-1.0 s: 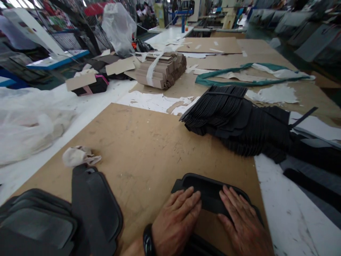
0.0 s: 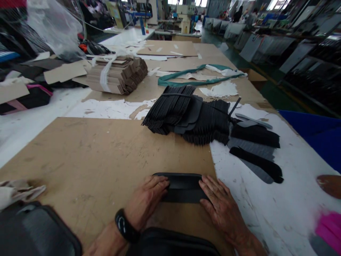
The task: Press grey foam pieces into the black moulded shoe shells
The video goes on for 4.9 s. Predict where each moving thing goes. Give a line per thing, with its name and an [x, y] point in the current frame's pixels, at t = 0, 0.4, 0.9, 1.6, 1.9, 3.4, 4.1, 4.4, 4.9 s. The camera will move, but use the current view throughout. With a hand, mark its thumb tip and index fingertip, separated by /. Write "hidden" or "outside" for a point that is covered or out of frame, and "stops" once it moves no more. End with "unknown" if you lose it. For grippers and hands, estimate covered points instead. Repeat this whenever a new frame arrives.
black shoe shell with grey foam: [184, 188] [176, 189] [174, 189] [178, 189] [180, 189] stops
left hand: [163, 190]/[170, 182] [156, 203]/[163, 193] [156, 212]/[172, 196] [155, 210]/[172, 195] [154, 209]/[171, 199] outside outside outside outside
right hand: [203, 200]/[200, 183] [195, 193]/[190, 187] [184, 187]/[180, 187] [198, 185]/[195, 179] [211, 186]/[212, 177] unknown

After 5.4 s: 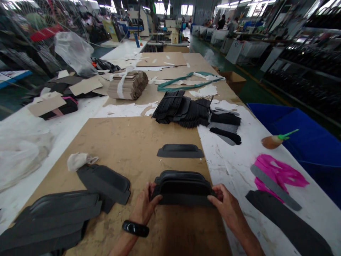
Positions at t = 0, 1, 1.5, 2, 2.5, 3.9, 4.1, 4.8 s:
black shoe shell with grey foam: [181, 176] [180, 152] hidden hidden hidden hidden hidden hidden
black shoe shell with grey foam: [184, 186] [180, 152] hidden hidden hidden hidden hidden hidden
black shoe shell with grey foam: [184, 193] [181, 157] [184, 158] [173, 181] hidden [172, 218] stops
pair of black shoe shells: [105, 183] [105, 183] [105, 183] [105, 183] [105, 183] [103, 192] [98, 192] [161, 234]
left hand: [159, 195]/[156, 189] [161, 159]/[158, 151] [169, 161]/[163, 154] [163, 196]/[155, 184] [83, 191]/[86, 190] [89, 173]/[89, 175] [86, 172]/[91, 172] outside/[126, 247]
right hand: [211, 196]/[212, 190] [198, 157]/[199, 153] unknown

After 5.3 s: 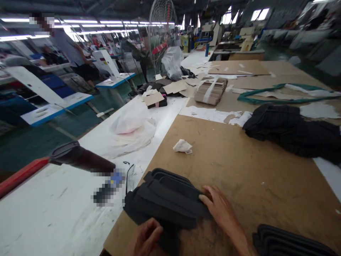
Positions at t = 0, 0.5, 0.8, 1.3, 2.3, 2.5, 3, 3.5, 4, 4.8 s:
black shoe shell with grey foam: [160, 233] [155, 225] [159, 232] [155, 235] [150, 238] [150, 240] [148, 246] [143, 241] [144, 248] [144, 248]
black shoe shell with grey foam: [165, 206] [173, 200] [170, 227] hidden hidden hidden hidden hidden hidden hidden
black shoe shell with grey foam: hidden hidden [163, 200] [159, 201] [159, 204] [159, 205] [157, 209] [163, 206] [164, 213] [154, 219]
left hand: [162, 225]/[158, 237] [158, 197]/[167, 178] [152, 219]/[155, 224] [141, 221]/[146, 225] [142, 233]/[150, 230] [144, 238]/[148, 234] [140, 242]/[145, 237] [142, 224]/[152, 222] [139, 239]/[146, 234] [140, 241]/[141, 237]
right hand: [203, 195]/[203, 189] [196, 215]/[197, 214] [196, 215]/[194, 211] [183, 214]/[180, 201] [181, 214]/[180, 205] [183, 217]/[183, 211] [178, 220]/[176, 207] [177, 240]/[174, 235] [184, 224]/[184, 215] [176, 243]/[176, 246]

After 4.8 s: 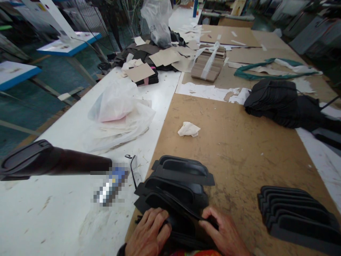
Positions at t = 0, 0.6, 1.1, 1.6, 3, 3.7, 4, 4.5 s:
black shoe shell with grey foam: [181, 240] outside outside [168, 249] [172, 236] [170, 239] [169, 228] [169, 225]
black shoe shell with grey foam: [152, 203] [160, 215] [153, 218] [165, 222] hidden hidden hidden hidden
black shoe shell with grey foam: [170, 188] [170, 188] [170, 188] [170, 188] [170, 197] [174, 217] hidden hidden
left hand: [171, 233]/[170, 229] outside/[170, 248] [160, 250]/[160, 248] [163, 234]/[160, 235] [161, 230]/[161, 229] [160, 228]/[160, 229] [159, 230]/[169, 217] [161, 226]/[169, 217]
right hand: [204, 221]/[204, 223] [184, 223]/[182, 214] [181, 225]/[177, 221] [186, 229]/[179, 233] [185, 208]/[187, 213] [186, 224]/[184, 228] [196, 198]/[193, 199] [200, 174]/[199, 167]

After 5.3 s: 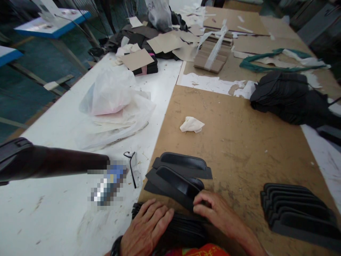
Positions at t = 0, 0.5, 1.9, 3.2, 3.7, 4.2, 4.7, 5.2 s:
black shoe shell with grey foam: [300, 213] [300, 213] [300, 213] [300, 213] [300, 213] [300, 213] [303, 199] [314, 225]
black shoe shell with grey foam: [176, 228] [177, 228] [177, 224] [182, 225] [188, 212] [296, 248] [328, 238] [332, 248]
left hand: [164, 224]/[176, 212] [166, 226]/[175, 217] [171, 227]/[177, 210] [161, 222]/[176, 207] unknown
right hand: [197, 208]/[195, 208] [195, 197]/[193, 190] [198, 169]/[197, 157] [203, 255]/[198, 213] [195, 237]/[195, 208] outside/[307, 237] outside outside/[340, 244]

